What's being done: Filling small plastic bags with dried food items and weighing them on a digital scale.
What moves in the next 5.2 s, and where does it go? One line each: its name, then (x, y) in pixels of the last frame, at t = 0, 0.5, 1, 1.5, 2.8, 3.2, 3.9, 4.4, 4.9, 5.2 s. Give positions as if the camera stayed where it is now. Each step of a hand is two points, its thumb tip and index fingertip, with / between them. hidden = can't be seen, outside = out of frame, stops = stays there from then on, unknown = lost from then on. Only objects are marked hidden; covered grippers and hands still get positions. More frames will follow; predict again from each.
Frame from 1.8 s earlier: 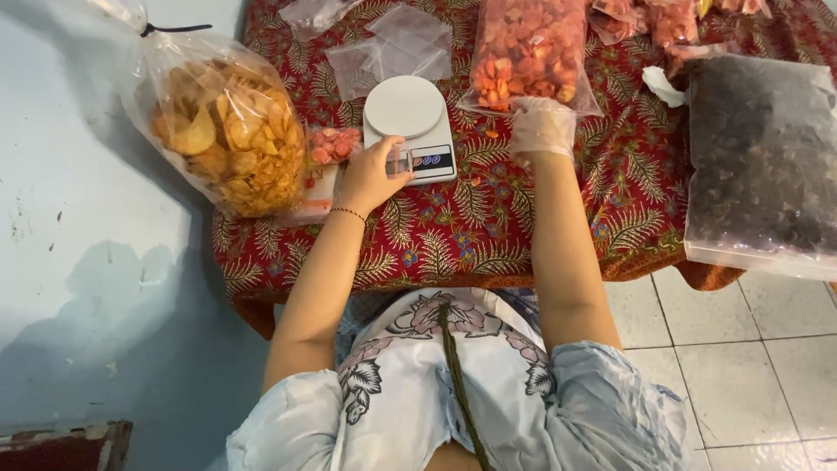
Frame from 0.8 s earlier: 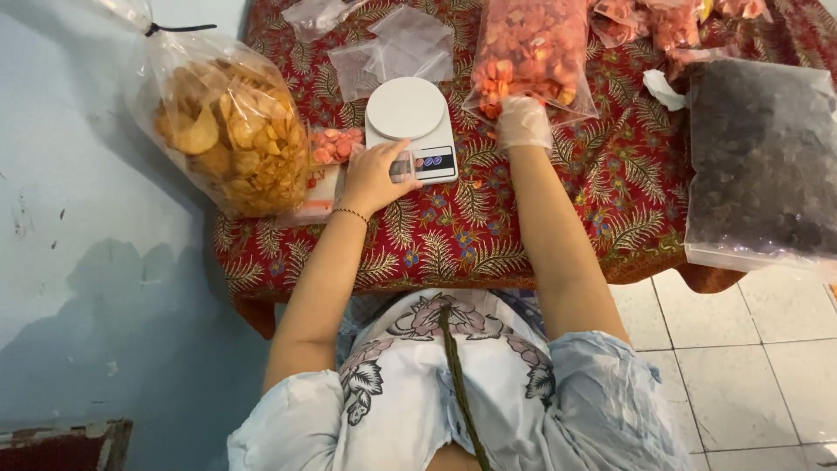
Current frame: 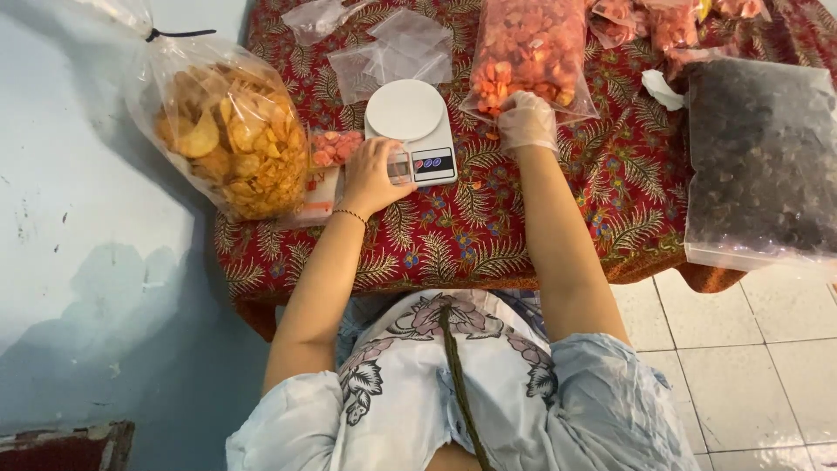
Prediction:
orange-red dried snack piece: hidden (515, 104) (469, 115) (418, 149) hidden hidden hidden hidden hidden hidden
orange-red dried snack piece: hidden hidden hidden hidden hidden hidden hidden (509, 105) (425, 157) hidden
left hand: (413, 188)/(398, 146) (414, 185)/(395, 142) (417, 176)/(393, 135) (419, 164)/(398, 136) (417, 169)/(400, 141) (418, 164)/(399, 140) (418, 165)/(398, 141) (419, 163)/(398, 135) (421, 169)/(403, 137) (421, 174)/(407, 142)
right hand: (509, 117)/(499, 114) (509, 116)/(501, 109) (468, 122)/(465, 115) (423, 158)/(419, 156) (495, 128)/(485, 125) (522, 124)/(520, 124) (506, 122)/(512, 121) (497, 115)/(503, 102) (427, 151)/(430, 156) (419, 156)/(420, 160)

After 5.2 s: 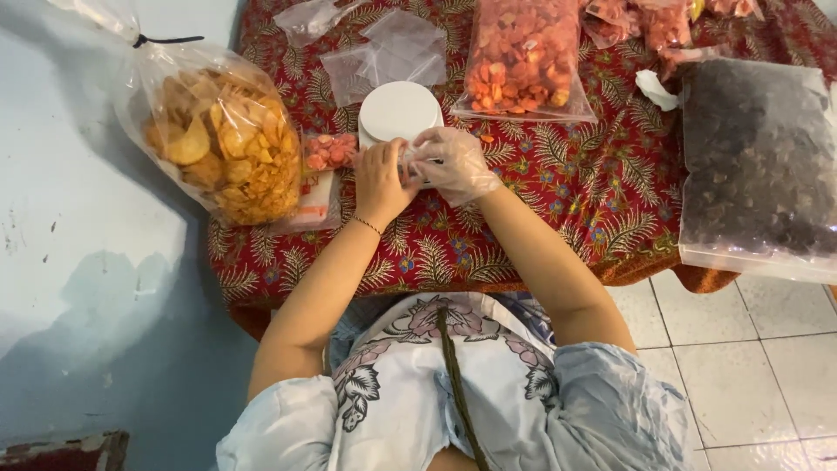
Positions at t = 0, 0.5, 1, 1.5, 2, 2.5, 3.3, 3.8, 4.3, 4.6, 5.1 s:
small clear zip bag with red seal: (407, 165) (400, 163) (398, 158) (393, 158) (389, 157) (387, 157) (388, 154) (399, 139) (412, 145) (403, 140) (400, 141)
left hand: (419, 174)/(404, 142) (419, 169)/(398, 140) (419, 168)/(394, 139) (410, 164)/(384, 137) (408, 166)/(382, 137) (406, 168)/(381, 137) (407, 163)/(381, 133) (417, 150)/(395, 119) (425, 152)/(414, 122) (414, 149)/(400, 116) (410, 148)/(399, 118)
right hand: (417, 156)/(418, 160) (508, 113)/(508, 111) (514, 106)/(516, 101) (509, 105)/(509, 106) (509, 121)/(504, 116) (527, 107)/(529, 97) (512, 133)/(508, 107) (508, 139)/(498, 129) (499, 138)/(507, 130) (511, 130)/(511, 126) (503, 125)/(510, 121)

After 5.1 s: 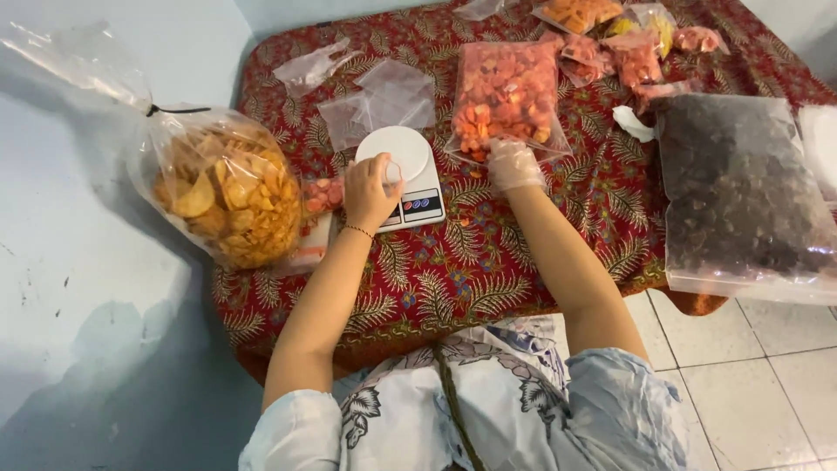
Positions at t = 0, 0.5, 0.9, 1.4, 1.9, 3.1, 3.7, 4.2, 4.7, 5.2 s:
small clear zip bag with red seal: (391, 175) (393, 175) (395, 164) (411, 174) (419, 182) stops
left hand: (401, 181)/(389, 154) (401, 182)/(391, 155) (410, 171)/(390, 144) (429, 181)/(405, 148) (431, 195)/(420, 158) (428, 192)/(419, 159) (428, 192)/(417, 162) stops
right hand: (488, 156)/(494, 152) (495, 158)/(494, 151) (500, 160)/(490, 152) (443, 149)/(443, 144) (423, 181)/(419, 175) (424, 193)/(427, 180) (439, 183)/(441, 180) (472, 168)/(469, 171) (508, 155)/(507, 153) (505, 159)/(497, 144)

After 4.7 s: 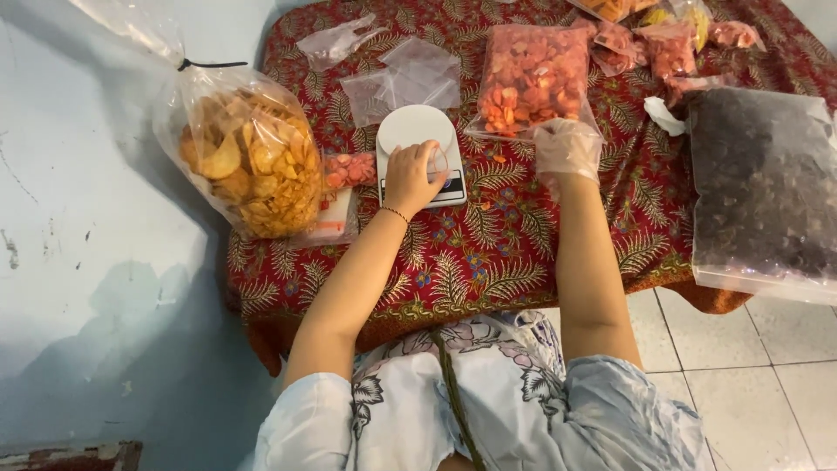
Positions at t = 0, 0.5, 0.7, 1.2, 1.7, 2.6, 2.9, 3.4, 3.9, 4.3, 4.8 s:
orange-red dried snack piece: hidden hidden hidden hidden hidden hidden hidden hidden (517, 128) (472, 140) (436, 164)
left hand: (442, 175)/(436, 146) (443, 175)/(436, 146) (443, 175)/(436, 147) (444, 174)/(437, 147) (444, 168)/(434, 138) (446, 165)/(425, 131) (444, 166)/(425, 133) (442, 165)/(425, 133) (443, 165)/(425, 135) (451, 171)/(434, 138) (454, 180)/(438, 144)
right hand: (533, 140)/(531, 138) (526, 146)/(519, 130) (518, 147)/(509, 131) (505, 140)/(512, 134) (517, 135)/(512, 129) (526, 136)/(525, 133) (530, 141)/(520, 135) (514, 142)/(518, 137) (512, 139)/(515, 132) (467, 141)/(472, 138) (439, 174)/(441, 166)

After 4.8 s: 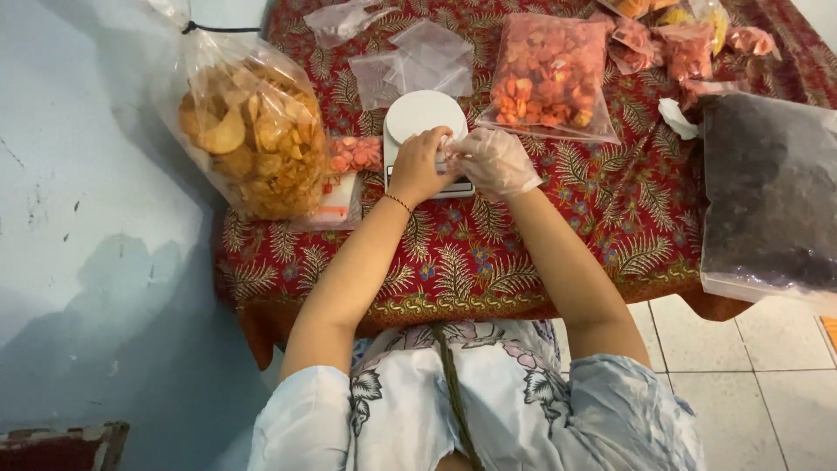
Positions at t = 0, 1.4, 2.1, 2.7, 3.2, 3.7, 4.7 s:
left hand: (462, 170)/(449, 131) (506, 169)/(506, 164) (488, 182)/(493, 170) (465, 187)/(469, 130) (463, 192)/(448, 131) (455, 182)/(440, 133) (445, 163)/(428, 129)
right hand: (450, 162)/(452, 154) (546, 114)/(564, 75) (556, 77)/(551, 50) (531, 94)/(532, 88) (557, 132)/(552, 126) (529, 140)/(532, 132) (519, 134)/(518, 122)

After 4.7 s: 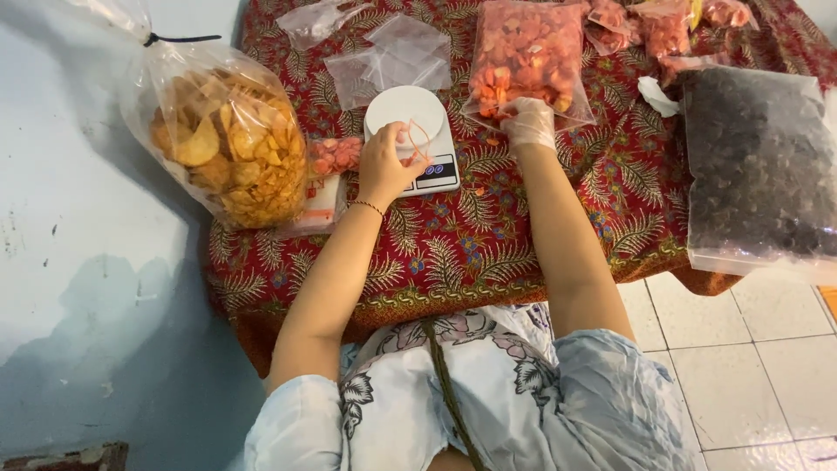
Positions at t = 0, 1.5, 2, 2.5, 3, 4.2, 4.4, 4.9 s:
small clear zip bag with red seal: (413, 147) (424, 151) (415, 148) (415, 150) (414, 150) (427, 157) (427, 161) (434, 161)
orange-red dried snack piece: hidden hidden hidden hidden (504, 113) (433, 152) (424, 163) hidden
left hand: (426, 161)/(406, 128) (438, 163)/(417, 130) (429, 159)/(405, 127) (426, 161)/(406, 127) (425, 162)/(406, 127) (445, 173)/(422, 132) (448, 172)/(423, 134) (444, 175)/(440, 151)
right hand: (500, 126)/(497, 114) (498, 125)/(495, 123) (518, 132)/(512, 126) (502, 120)/(507, 116) (503, 121)/(508, 117) (442, 148)/(436, 145) (436, 152)/(429, 148) (454, 128)/(454, 116)

